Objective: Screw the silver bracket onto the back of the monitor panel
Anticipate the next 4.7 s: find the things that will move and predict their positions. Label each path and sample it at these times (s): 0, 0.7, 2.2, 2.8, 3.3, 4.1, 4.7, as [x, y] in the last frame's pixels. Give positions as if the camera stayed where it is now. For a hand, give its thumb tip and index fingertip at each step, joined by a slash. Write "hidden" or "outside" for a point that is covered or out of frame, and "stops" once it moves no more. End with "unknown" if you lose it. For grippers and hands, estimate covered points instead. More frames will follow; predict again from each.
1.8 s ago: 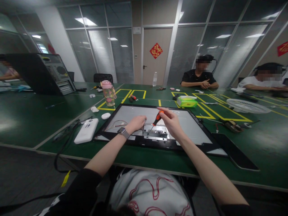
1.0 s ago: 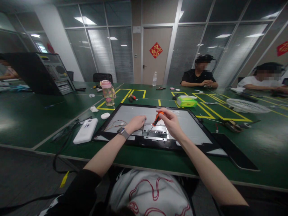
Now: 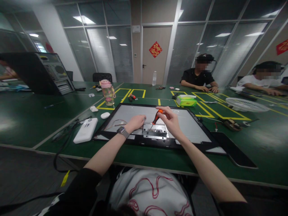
orange and black screwdriver: [155, 120] [154, 120] [162, 116] [163, 117] [166, 120] stops
right hand: [159, 113]/[156, 108] [158, 114]/[156, 108] [164, 111]/[167, 100] [161, 113]/[161, 106] [167, 111]/[166, 109] [170, 109]/[166, 106] [169, 110]/[164, 107]

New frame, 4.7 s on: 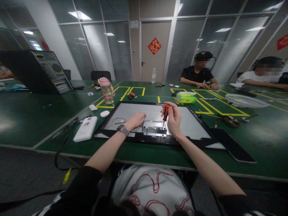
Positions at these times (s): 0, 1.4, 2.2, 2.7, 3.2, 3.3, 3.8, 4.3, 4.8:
right hand: [169, 107]/[164, 104] [164, 109]/[158, 106] [163, 112]/[159, 106] [165, 111]/[161, 107] [166, 109]/[161, 105] [166, 110]/[161, 106] [166, 111]/[161, 103] [168, 108]/[161, 102] [162, 111]/[164, 109]

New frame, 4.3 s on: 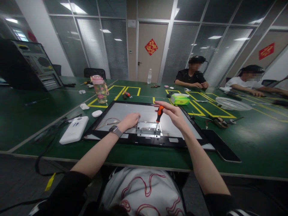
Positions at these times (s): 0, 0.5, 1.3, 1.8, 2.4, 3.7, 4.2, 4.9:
left hand: [138, 118]/[140, 118] [138, 118]/[140, 117] [138, 118]/[140, 118] [138, 118]/[140, 118] [138, 118]/[140, 118] [136, 129]/[142, 122] stops
right hand: [162, 109]/[156, 103] [157, 112]/[159, 110] [160, 110]/[157, 105] [160, 109]/[158, 105] [160, 109]/[158, 106] [159, 109]/[158, 106] [158, 109]/[157, 106] [162, 106]/[158, 104]

